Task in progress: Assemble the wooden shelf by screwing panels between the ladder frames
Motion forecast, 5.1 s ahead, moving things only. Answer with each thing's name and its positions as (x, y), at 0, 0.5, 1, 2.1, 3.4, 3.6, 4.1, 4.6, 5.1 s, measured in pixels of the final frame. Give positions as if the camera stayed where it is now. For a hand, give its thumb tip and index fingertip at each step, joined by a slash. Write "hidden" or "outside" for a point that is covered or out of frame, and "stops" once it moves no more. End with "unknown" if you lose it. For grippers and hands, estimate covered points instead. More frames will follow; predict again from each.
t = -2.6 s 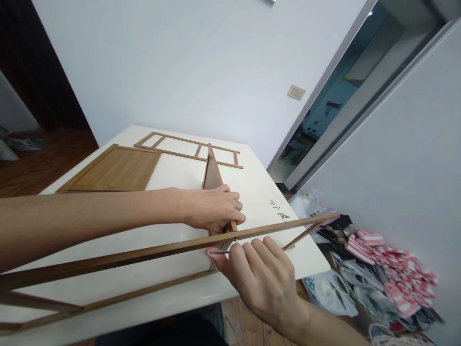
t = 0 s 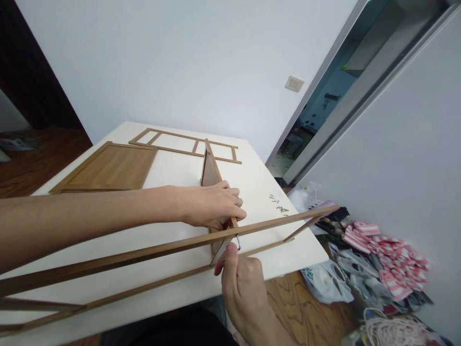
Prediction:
metal hex key: (238, 246) (227, 255) (233, 252) (217, 250) (246, 245) (243, 246) (244, 245) stops
left hand: (221, 225)/(225, 223) (221, 225)/(225, 223) (222, 225)/(225, 224) (220, 223)/(224, 223) (220, 223)/(223, 224) (220, 223)/(231, 224) (228, 254)/(234, 209) (229, 238)/(236, 214) (231, 238)/(238, 228)
right hand: (229, 244)/(215, 276) (231, 249)/(205, 280) (216, 261)/(226, 260) (215, 252)/(245, 267) (260, 225)/(245, 256) (256, 229)/(243, 258) (256, 232)/(242, 256) (253, 230)/(248, 234) (249, 241)/(255, 225)

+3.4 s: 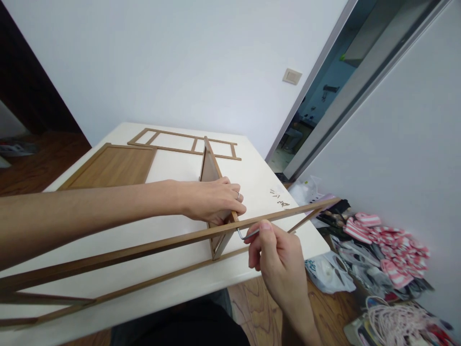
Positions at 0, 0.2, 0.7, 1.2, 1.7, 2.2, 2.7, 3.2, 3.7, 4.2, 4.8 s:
metal hex key: (247, 237) (245, 239) (245, 238) (246, 235) (244, 235) (239, 230) (238, 227) (243, 232) hidden hidden (249, 237)
wooden ladder frame: (209, 234) (209, 234) (213, 232) (212, 230) (211, 230) (212, 229) (213, 227) (231, 226) (232, 229) (213, 235) (217, 234)
wooden shelf panel: (210, 171) (209, 171) (209, 179) (209, 179) (209, 179) (209, 179) (201, 176) (207, 180) (210, 184) (213, 174) (216, 180)
left hand: (221, 218)/(225, 219) (221, 218)/(232, 219) (230, 247)/(234, 204) (230, 232)/(237, 209) (232, 232)/(239, 222) (234, 230)/(240, 222) (228, 233)/(236, 214) (235, 232)/(234, 221) (233, 236)/(236, 224) (229, 219)/(239, 215) (231, 216)/(234, 218)
right hand: (260, 218)/(247, 249) (257, 222)/(245, 251) (256, 224)/(244, 248) (254, 223)/(249, 227) (251, 234)/(255, 219) (246, 228)/(250, 227) (246, 226)/(246, 225) (252, 232)/(243, 225) (258, 235)/(242, 225) (259, 237)/(244, 229) (254, 235)/(256, 230)

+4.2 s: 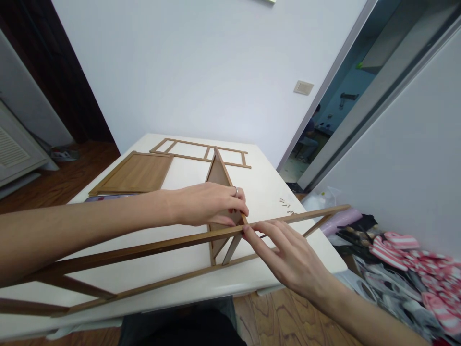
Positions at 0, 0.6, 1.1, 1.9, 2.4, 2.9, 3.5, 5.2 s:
wooden ladder frame: (218, 235) (222, 235) (222, 235) (222, 235) (222, 235) (222, 235) (224, 231) (228, 227)
wooden shelf panel: (219, 178) (222, 183) (223, 183) (223, 183) (223, 183) (223, 182) (225, 182) (241, 200)
right hand: (260, 239)/(246, 230) (256, 238)/(257, 233) (253, 238)/(259, 233) (249, 237)/(254, 240) (246, 238)/(252, 243) (250, 239)/(250, 248) (266, 207)/(269, 220) (263, 213)/(268, 232)

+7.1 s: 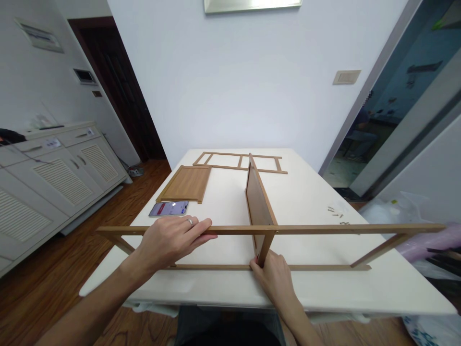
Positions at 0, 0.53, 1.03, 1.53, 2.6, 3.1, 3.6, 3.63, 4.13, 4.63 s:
wooden shelf panel: (187, 184) (187, 184) (187, 184) (185, 183) (185, 171) (183, 102) (240, 85) (245, 88) (320, 96) (378, 96)
left hand: (212, 233)/(205, 227) (187, 206)/(192, 197) (170, 190)/(168, 196) (164, 189)/(161, 188) (159, 173)/(156, 174) (150, 135)/(161, 148) (190, 135)/(197, 128) (195, 136)/(201, 130) (277, 150)/(269, 146) (331, 200)/(316, 182)

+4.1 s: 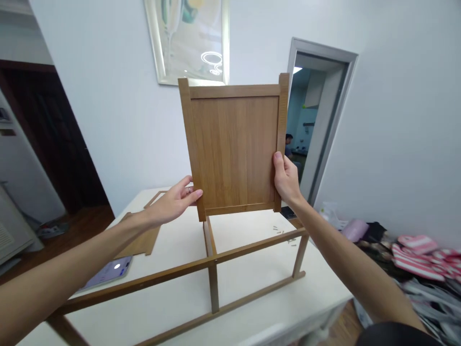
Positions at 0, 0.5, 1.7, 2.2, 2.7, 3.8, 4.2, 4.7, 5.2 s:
wooden ladder frame: (202, 263) (202, 263) (189, 268) (168, 282) stops
wooden shelf panel: (235, 149) (268, 148) (246, 224) (248, 233) (249, 236) (256, 215) (256, 212) (254, 210) (253, 209)
left hand: (205, 189)/(204, 184) (246, 221)/(242, 208) (193, 279)/(191, 270) (251, 234)/(262, 228) (263, 231)/(265, 232) (267, 232)/(271, 234) stops
right hand: (276, 151)/(268, 164) (292, 132)/(299, 148) (238, 201)/(241, 198) (238, 210)/(241, 208) (258, 201)/(259, 199) (293, 244)/(293, 239) (287, 239)/(287, 235) unknown

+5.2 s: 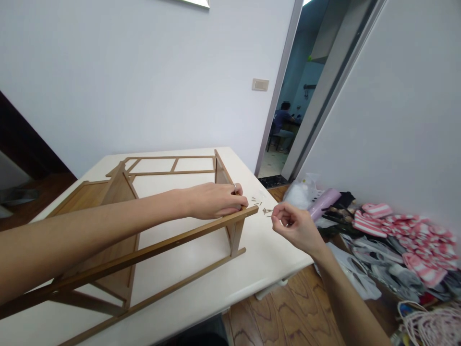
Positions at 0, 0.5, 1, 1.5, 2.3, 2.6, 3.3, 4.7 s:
wooden ladder frame: (94, 273) (94, 273) (94, 273) (94, 273) (94, 273) (94, 273) (94, 273) (127, 279)
wooden shelf panel: (225, 180) (226, 183) (226, 182) (224, 184) (218, 180) (217, 181) (213, 181) (212, 182)
small screw: (274, 217) (257, 224) (254, 220) (250, 221) (250, 221) (251, 220) (251, 220) (247, 213)
left hand: (237, 209)/(242, 210) (241, 211)/(250, 208) (241, 212)/(252, 209) (237, 212)/(245, 214) (237, 208)/(245, 209) (242, 212)/(247, 215) (239, 209)/(243, 211) (240, 209)/(246, 211)
right hand: (273, 218)/(274, 218) (264, 225)/(262, 223) (258, 224)/(258, 219) (254, 226)/(253, 223) (255, 225)/(253, 222) (255, 225)/(253, 221) (257, 227)/(251, 220) (254, 218)/(250, 211)

